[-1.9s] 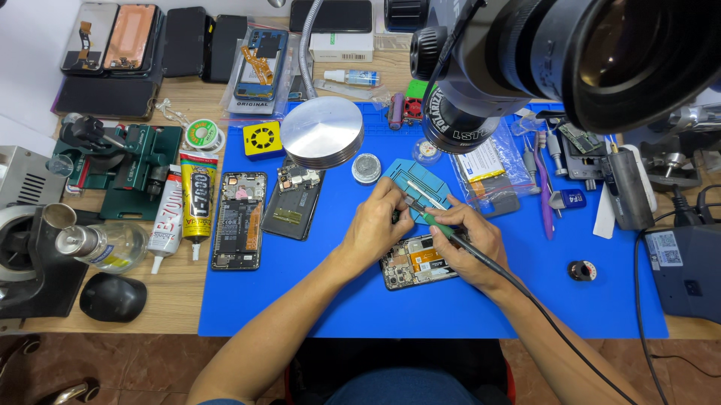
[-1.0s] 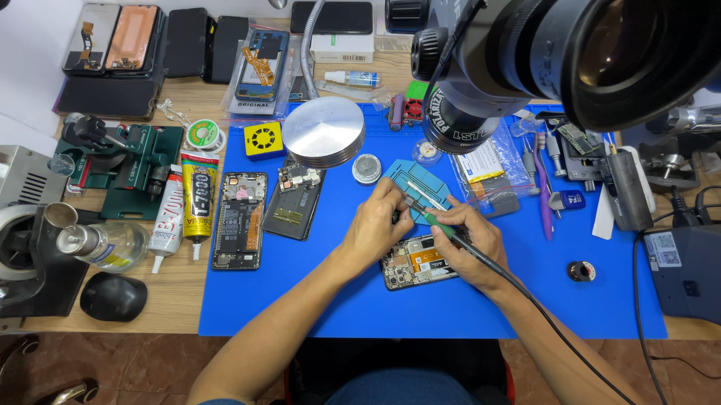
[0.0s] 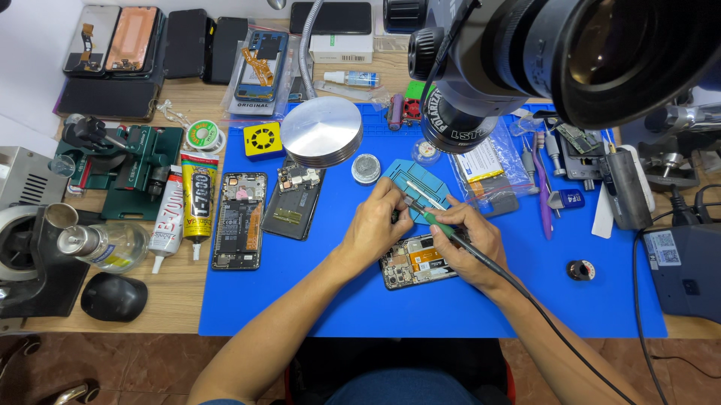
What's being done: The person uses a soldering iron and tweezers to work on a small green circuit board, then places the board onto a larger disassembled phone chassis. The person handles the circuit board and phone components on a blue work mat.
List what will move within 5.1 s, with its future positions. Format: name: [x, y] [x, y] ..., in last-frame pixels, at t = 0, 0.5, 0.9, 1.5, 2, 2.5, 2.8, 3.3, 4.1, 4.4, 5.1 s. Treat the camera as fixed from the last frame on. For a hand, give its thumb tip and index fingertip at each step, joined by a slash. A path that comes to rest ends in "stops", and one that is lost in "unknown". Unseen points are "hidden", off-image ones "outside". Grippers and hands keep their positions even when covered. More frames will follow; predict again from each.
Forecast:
soldering iron with green and black handle: [460, 240] [460, 238] [462, 234] [473, 232] [527, 239] [469, 220] [481, 271] [497, 246] [464, 209] [462, 220] [460, 222]
slim silver tweezers: [424, 194] [424, 194] [424, 194] [424, 194] [424, 194] [433, 204] [435, 238] [343, 182] [361, 214] [369, 227] [369, 230]
left hand: [404, 212]/[403, 214] [404, 212]/[402, 212] [404, 212]/[403, 213] [404, 216]/[404, 211] [348, 175]/[350, 165] [338, 177]/[344, 166] [407, 223]/[422, 219] [365, 195]/[374, 187] [395, 209]/[388, 206] [399, 217]/[392, 215] [396, 214]/[391, 216]
right hand: [432, 225]/[438, 224] [434, 224]/[441, 222] [441, 220]/[444, 211] [453, 219]/[458, 209] [499, 223]/[511, 213] [449, 219]/[451, 207] [446, 261]/[457, 250] [476, 234]/[466, 204] [437, 204]/[437, 193] [436, 214]/[439, 205] [431, 216]/[438, 208]

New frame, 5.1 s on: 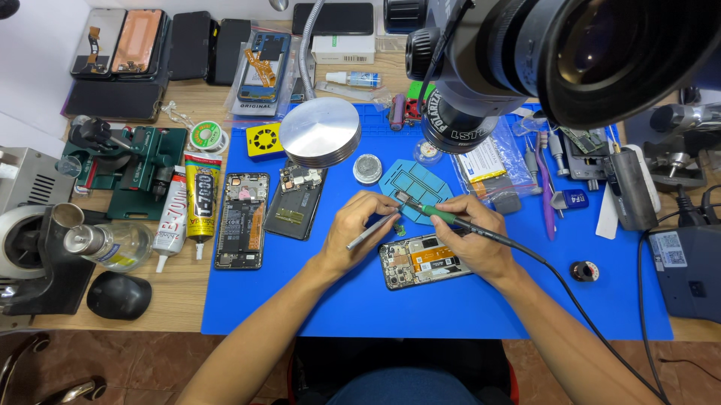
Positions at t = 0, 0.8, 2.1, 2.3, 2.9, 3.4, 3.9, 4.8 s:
left hand: [398, 214]/[392, 217] [397, 214]/[390, 216] [398, 214]/[391, 216] [398, 214]/[391, 216] [391, 205]/[385, 205] [390, 202]/[384, 202] [396, 203]/[390, 201] [396, 203]/[389, 202]

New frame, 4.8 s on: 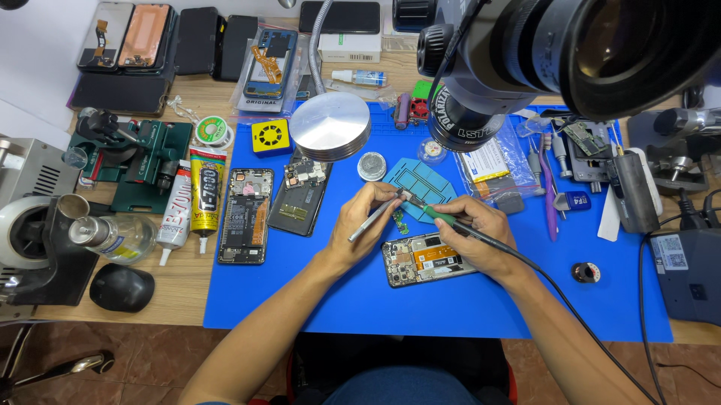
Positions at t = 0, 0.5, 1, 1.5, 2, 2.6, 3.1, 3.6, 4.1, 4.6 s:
soldering iron with green and black handle: [460, 225] [460, 225] [484, 219] [485, 221] [489, 220] [479, 211] [454, 207] [441, 208] [442, 206] [453, 213]
slim silver tweezers: [373, 217] [373, 217] [344, 211] [358, 232] [349, 225] [338, 218] stops
left hand: [401, 200]/[394, 200] [401, 200]/[395, 199] [375, 204]/[369, 199] [359, 255]/[333, 263] [399, 195]/[400, 196] [404, 210]/[402, 204] stops
right hand: [439, 220]/[437, 208] [438, 219]/[436, 209] [458, 207]/[459, 199] [460, 208]/[461, 200] [468, 201]/[457, 187] [457, 199]/[451, 188] [428, 205]/[421, 189] [415, 206]/[411, 195] [414, 203]/[411, 193] [439, 207]/[427, 199]

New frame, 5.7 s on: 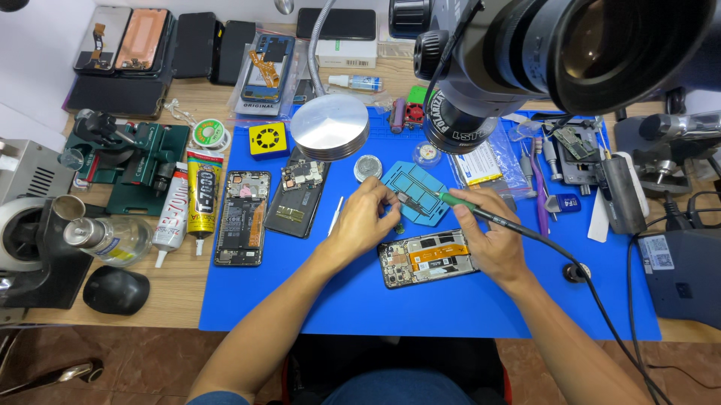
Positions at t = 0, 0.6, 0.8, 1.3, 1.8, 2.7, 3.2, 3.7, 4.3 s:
soldering iron with green and black handle: [479, 211] [481, 211] [478, 211] [465, 219] [460, 220] [456, 222] stops
right hand: [460, 204]/[449, 190] [462, 201]/[452, 190] [460, 204]/[452, 191] [440, 214]/[440, 206] [438, 213]/[437, 205] [433, 215]/[436, 206] [433, 215]/[435, 208] stops

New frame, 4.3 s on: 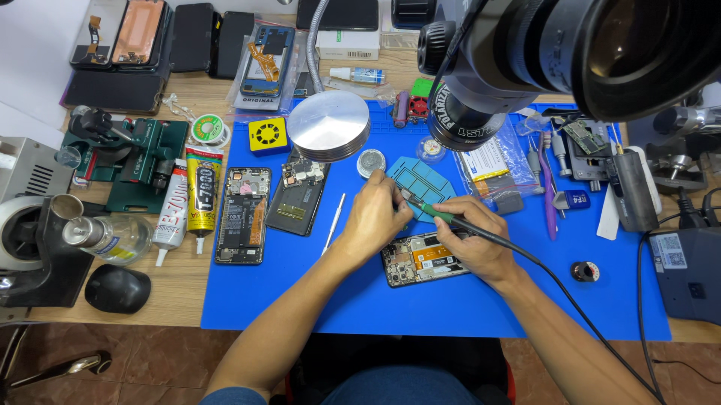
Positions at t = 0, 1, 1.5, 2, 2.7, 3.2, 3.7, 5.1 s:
right hand: [435, 216]/[436, 209] [434, 216]/[436, 209] [434, 215]/[436, 209] [438, 213]/[439, 208] [448, 205]/[440, 192] [425, 215]/[426, 198] [427, 213]/[425, 200] [431, 212]/[428, 204]

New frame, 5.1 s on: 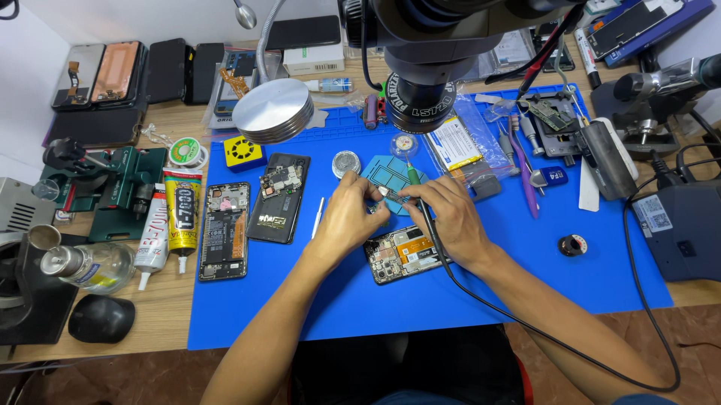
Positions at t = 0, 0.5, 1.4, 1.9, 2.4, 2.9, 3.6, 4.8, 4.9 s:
soldering iron with green and black handle: [425, 209] [427, 208] [428, 209] [600, 317] outside outside hidden hidden hidden
small dark circuit board with metal shield: [390, 195] [390, 192] [388, 195] [424, 202] [424, 202] [424, 202] [395, 191] [389, 181] [389, 178]
small green circuit board: hidden hidden [383, 210] [383, 210] [383, 210] [383, 210] [383, 210] [382, 194] [385, 194]
left hand: [383, 205]/[376, 203] [382, 204]/[378, 199] [363, 193]/[372, 183] [353, 185]/[359, 177] [382, 174]/[384, 169] [375, 190]/[377, 185] [345, 162]/[350, 152] [369, 202]/[379, 164] [377, 207]/[386, 167]
right hand: [407, 202]/[402, 194] [406, 202]/[403, 197] [407, 202]/[403, 194] [570, 299]/[538, 279] outside outside [411, 201]/[407, 182] [403, 185]/[399, 175] [404, 182]/[400, 172]

